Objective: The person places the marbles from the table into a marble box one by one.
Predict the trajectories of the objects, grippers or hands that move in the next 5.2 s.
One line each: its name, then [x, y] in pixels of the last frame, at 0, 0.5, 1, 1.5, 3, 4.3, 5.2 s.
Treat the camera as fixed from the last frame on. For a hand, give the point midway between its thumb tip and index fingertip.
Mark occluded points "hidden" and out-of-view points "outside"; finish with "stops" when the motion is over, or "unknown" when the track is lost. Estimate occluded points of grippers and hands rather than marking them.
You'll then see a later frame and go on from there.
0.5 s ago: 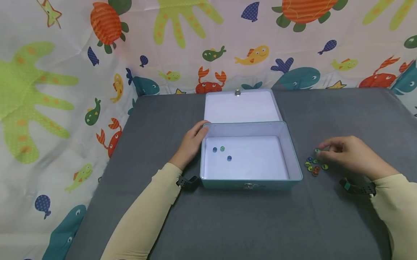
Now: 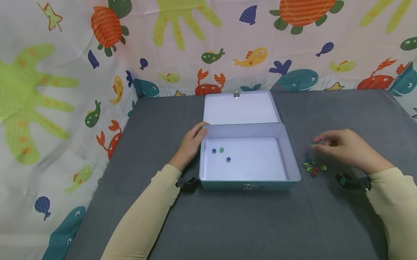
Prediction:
green glass marble: [313, 144] [301, 133] [294, 126] [278, 122] [227, 138] [229, 151] [228, 151]
right hand: [313, 146] [302, 135] [296, 128] [279, 125] [229, 141] [232, 151] [230, 149]

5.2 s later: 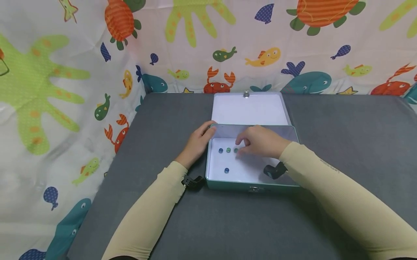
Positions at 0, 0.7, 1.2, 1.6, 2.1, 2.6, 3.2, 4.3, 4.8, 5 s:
blue glass marble: hidden hidden hidden hidden hidden hidden hidden [317, 164] [316, 156] [315, 152]
right hand: [238, 150] [241, 146] [252, 146] [264, 146] [286, 144] [302, 149] [313, 160] [317, 165] [317, 159] [316, 155]

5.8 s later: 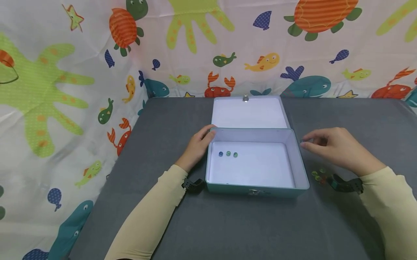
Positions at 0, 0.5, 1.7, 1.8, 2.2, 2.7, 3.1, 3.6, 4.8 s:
blue glass marble: [302, 142] [293, 134] [259, 135] [258, 135] [249, 135] [234, 137] [229, 145] [231, 156] [233, 161]
right hand: [303, 145] [294, 138] [260, 138] [258, 138] [250, 138] [235, 141] [231, 148] [233, 158] [236, 154]

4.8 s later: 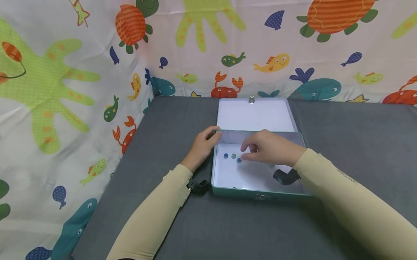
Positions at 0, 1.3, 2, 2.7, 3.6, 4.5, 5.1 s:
yellow-green glass marble: hidden [345, 183] [344, 183] [343, 182] [337, 169] [312, 148] [293, 139]
right hand: [244, 156] [332, 166] [337, 178] [341, 182] [334, 169] [312, 151] [293, 142]

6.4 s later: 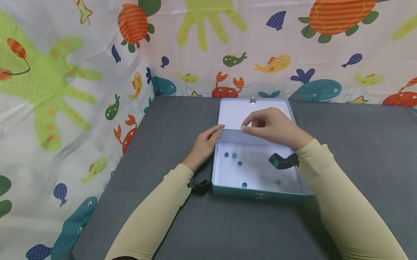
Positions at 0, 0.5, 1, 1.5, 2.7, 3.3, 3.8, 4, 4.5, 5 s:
yellow-green glass marble: [243, 127] [236, 139] [236, 150] [240, 154] [240, 159] stops
right hand: [244, 131] [237, 143] [238, 151] [241, 154] [240, 147] [248, 130] [262, 133] [268, 136] [284, 144] [302, 152]

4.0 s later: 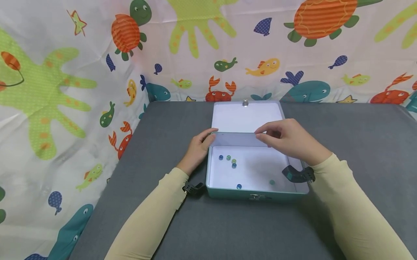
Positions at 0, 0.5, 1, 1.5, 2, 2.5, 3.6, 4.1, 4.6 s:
dark green glass marble: hidden hidden [323, 175] [323, 175] [323, 175] [323, 175] [322, 166] [313, 152] [303, 147]
right hand: [258, 138] [274, 145] [292, 152] [300, 158] [309, 163] [316, 169] [323, 167] [313, 154] [304, 149]

